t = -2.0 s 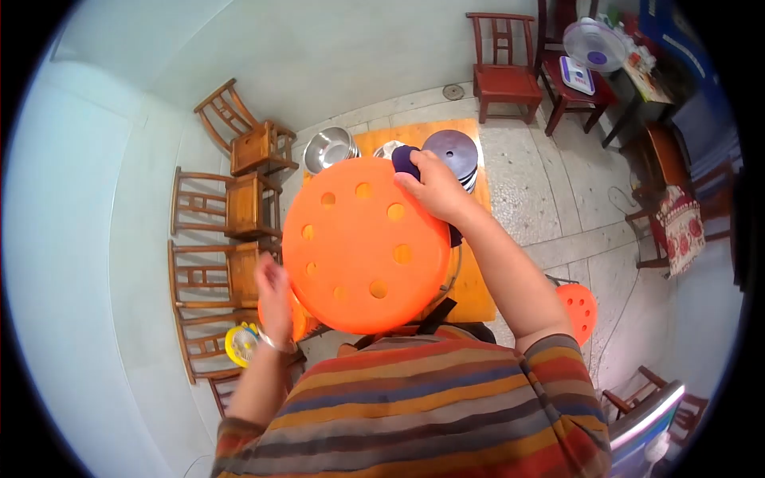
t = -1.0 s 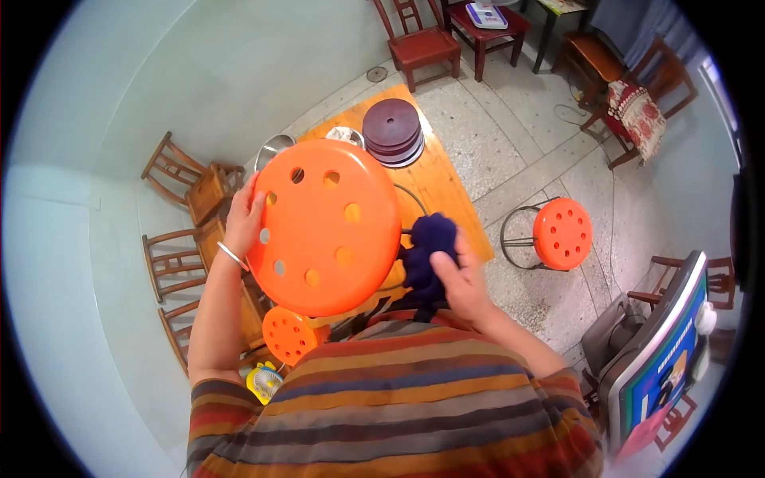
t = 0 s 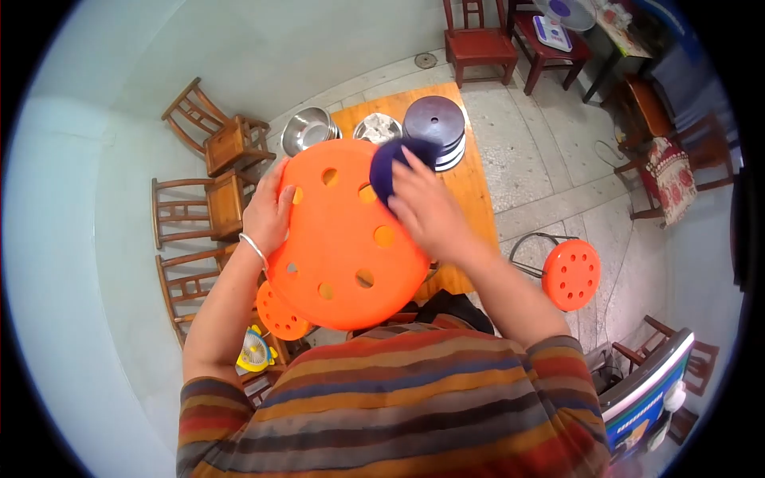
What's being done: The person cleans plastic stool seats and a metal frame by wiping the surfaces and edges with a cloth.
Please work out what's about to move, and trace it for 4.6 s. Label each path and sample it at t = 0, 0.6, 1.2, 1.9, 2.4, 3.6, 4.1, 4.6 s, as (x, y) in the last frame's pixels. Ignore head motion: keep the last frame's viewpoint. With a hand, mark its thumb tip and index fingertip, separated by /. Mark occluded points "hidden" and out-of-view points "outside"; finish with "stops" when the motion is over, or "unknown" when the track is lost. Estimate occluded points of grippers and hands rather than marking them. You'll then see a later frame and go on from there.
orange stool with metal legs: (344, 234) (345, 235) (340, 236) (348, 244) (350, 233) (344, 239) (342, 300) (371, 228)
dark blue cloth: (392, 165) (391, 145) (394, 145) (430, 302) (431, 267) (391, 176) (333, 212) (486, 263)
left hand: (291, 187)/(285, 160) (290, 187)/(284, 163) (286, 304)/(281, 278) (269, 185)/(274, 171) (282, 190)/(283, 174) (282, 192)/(285, 177) (241, 189)/(267, 174) (288, 195)/(292, 183)
right hand: (394, 205)/(390, 184) (382, 179)/(389, 162) (380, 161)/(389, 149) (425, 284)/(435, 260) (403, 297)/(399, 272) (380, 223)/(373, 194) (320, 296)/(301, 286) (479, 219)/(476, 215)

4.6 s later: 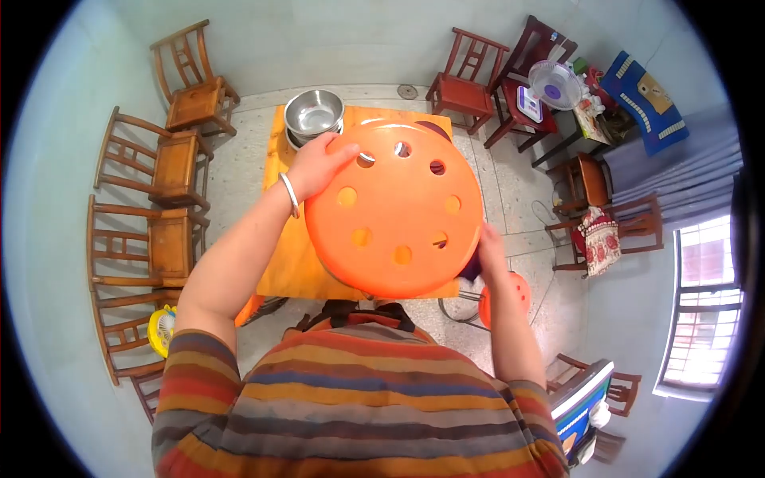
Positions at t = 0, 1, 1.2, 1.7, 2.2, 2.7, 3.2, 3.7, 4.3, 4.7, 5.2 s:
orange stool with metal legs: (394, 209) (435, 299) (397, 296) (343, 252) (342, 251) (339, 249) (337, 236) (334, 224) (333, 230) (346, 218) (352, 229)
dark blue cloth: (472, 263) (482, 214) (471, 240) (427, 279) (404, 277) (393, 266) (356, 259) (330, 270) (349, 289) (351, 247) (452, 227)
left hand: (356, 147)/(345, 141) (383, 336)/(392, 321) (329, 298)/(331, 287) (283, 216)/(289, 209) (285, 223)/(296, 210) (296, 223)/(290, 218) (298, 222)/(289, 218) (295, 227)/(289, 221) (297, 223)/(293, 217) (304, 235)/(288, 221) (310, 229)/(292, 215)
right hand: (474, 226)/(468, 223) (507, 180)/(490, 171) (484, 203)/(471, 188) (428, 255)/(418, 251) (409, 251)/(402, 246) (406, 243)/(395, 236) (362, 248)/(358, 232) (333, 262)/(332, 256) (355, 291)/(352, 283) (339, 274)/(324, 260) (425, 241)/(421, 235)

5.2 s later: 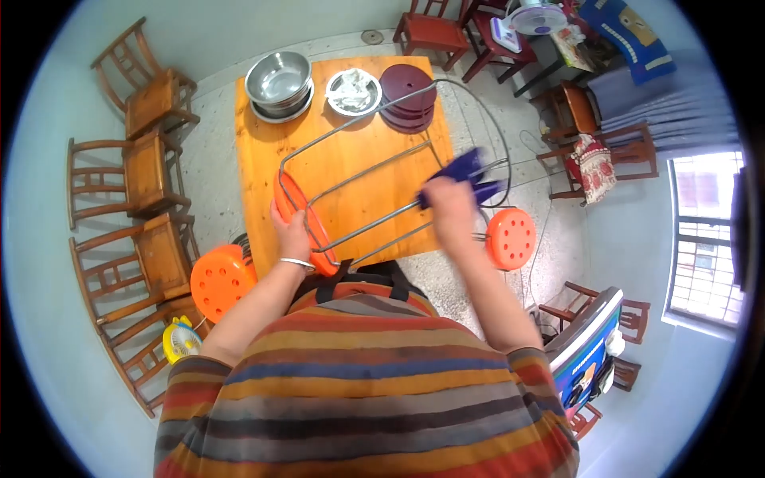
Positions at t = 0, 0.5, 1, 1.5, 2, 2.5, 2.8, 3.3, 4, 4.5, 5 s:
orange stool with metal legs: (347, 197) (354, 191) (358, 199) (356, 190) (336, 203) (331, 200) (331, 197) (331, 196) (335, 199) (330, 183) (330, 199)
dark blue cloth: (460, 179) (505, 174) (488, 184) (407, 210) (406, 244) (460, 151) (431, 148) (429, 135) (401, 140) (450, 149) (461, 225)
left hand: (301, 208)/(277, 196) (302, 213)/(280, 198) (305, 215)/(283, 198) (300, 202)/(284, 174) (290, 235)/(258, 211) (277, 189)/(264, 175) (276, 188)/(264, 173) (276, 189)/(265, 175) (277, 191)/(266, 177) (285, 215)/(266, 189) (273, 233)/(254, 212)
right hand: (433, 198)/(427, 193) (505, 166)/(503, 153) (505, 195)/(500, 167) (432, 214)/(422, 199) (413, 257)/(405, 244) (477, 142)/(485, 115) (381, 144)/(379, 145) (446, 132)/(444, 126) (419, 137)/(419, 134) (483, 150)/(475, 140) (473, 230)/(467, 220)

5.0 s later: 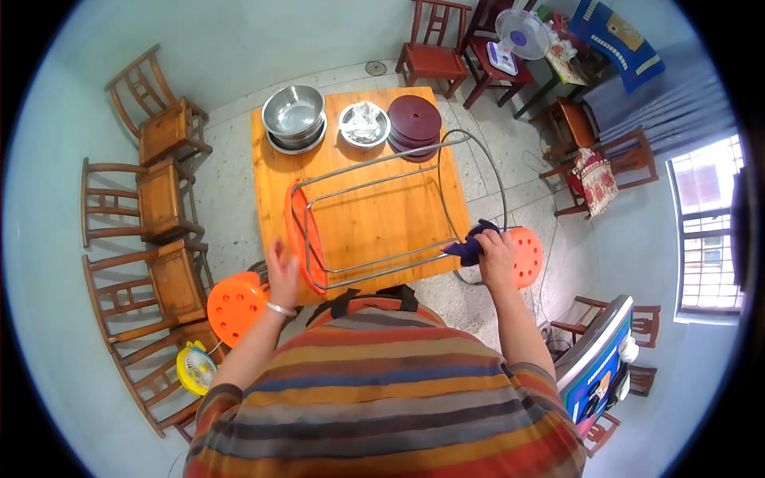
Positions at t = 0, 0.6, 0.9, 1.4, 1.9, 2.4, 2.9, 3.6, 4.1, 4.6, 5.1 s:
orange stool with metal legs: (349, 225) (348, 214) (351, 226) (351, 233) (341, 236) (340, 244) (343, 233) (355, 220) (357, 212) (353, 200) (355, 223)
dark blue cloth: (472, 244) (363, 264) (459, 151) (444, 164) (433, 168) (333, 188) (439, 162) (468, 182) (466, 252) (395, 244) (472, 155)
left hand: (295, 257)/(276, 238) (299, 208)/(283, 194) (303, 228)/(285, 210) (304, 238)/(286, 218) (305, 235)/(286, 215) (304, 239)/(286, 218) (311, 243)/(289, 224) (306, 200)/(304, 181) (316, 250)/(294, 217) (302, 177)/(292, 166) (314, 223)/(291, 193)
right hand: (483, 248)/(477, 238) (384, 255)/(378, 238) (461, 143)/(461, 129) (448, 190)/(445, 170) (448, 168)/(442, 144) (303, 204)/(297, 195) (455, 159)/(449, 148) (486, 178)/(477, 168) (480, 252)/(475, 239) (367, 256)/(362, 248) (486, 177)/(491, 144)

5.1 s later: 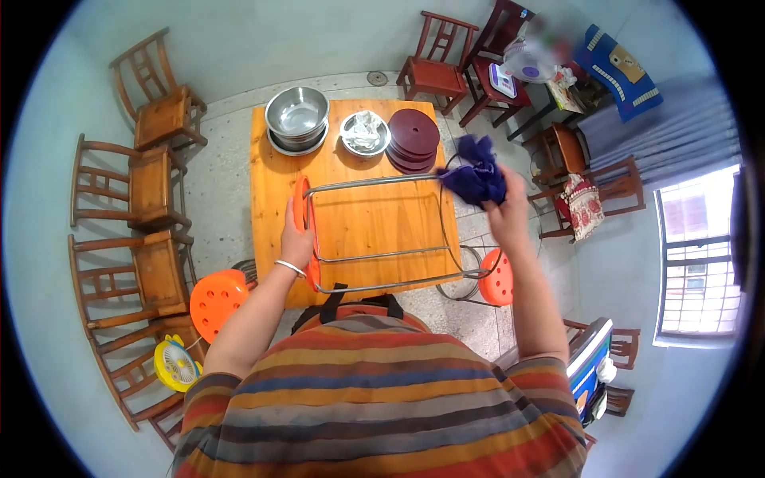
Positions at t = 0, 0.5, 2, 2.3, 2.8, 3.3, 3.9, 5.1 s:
orange stool with metal legs: (351, 229) (348, 238) (356, 240) (364, 243) (368, 253) (367, 225) (356, 232) (353, 242)
dark blue cloth: (473, 173) (469, 176) (466, 192) (511, 181) (499, 220) (494, 251) (526, 239) (467, 206)
left hand: (311, 226)/(290, 194) (312, 238)/(293, 205) (311, 251)/(295, 215) (315, 264)/(298, 227) (317, 225)/(316, 212) (309, 253)/(293, 216) (306, 219)/(291, 197) (302, 222)/(294, 209)
right hand: (485, 196)/(493, 164) (424, 187)/(420, 185) (482, 192)/(478, 173) (511, 188)/(520, 180) (503, 222)/(502, 214) (491, 257)/(499, 246) (526, 236)/(540, 225) (412, 198)/(411, 197)

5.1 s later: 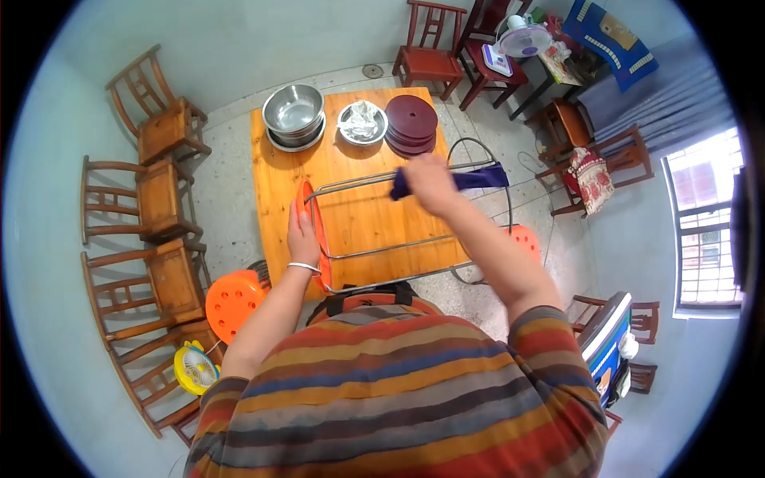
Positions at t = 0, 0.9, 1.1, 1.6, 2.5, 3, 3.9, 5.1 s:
orange stool with metal legs: (356, 227) (365, 226) (370, 228) (359, 199) (350, 214) (357, 216) (416, 221) (409, 224)
dark blue cloth: (466, 180) (491, 182) (495, 198) (486, 237) (398, 154) (466, 226) (517, 206) (542, 239)
left hand: (304, 211)/(296, 200) (304, 180)/(301, 186) (312, 206)/(308, 190) (305, 238)/(287, 204) (302, 208)/(287, 187) (304, 218)/(290, 195) (354, 221)/(344, 208) (322, 206)/(346, 215)
right hand: (410, 177)/(410, 177) (493, 174)/(497, 173) (499, 196)/(502, 193) (486, 245)/(497, 230) (390, 153)/(385, 156) (476, 217)/(479, 197) (516, 214)/(507, 190) (584, 234)/(545, 204)

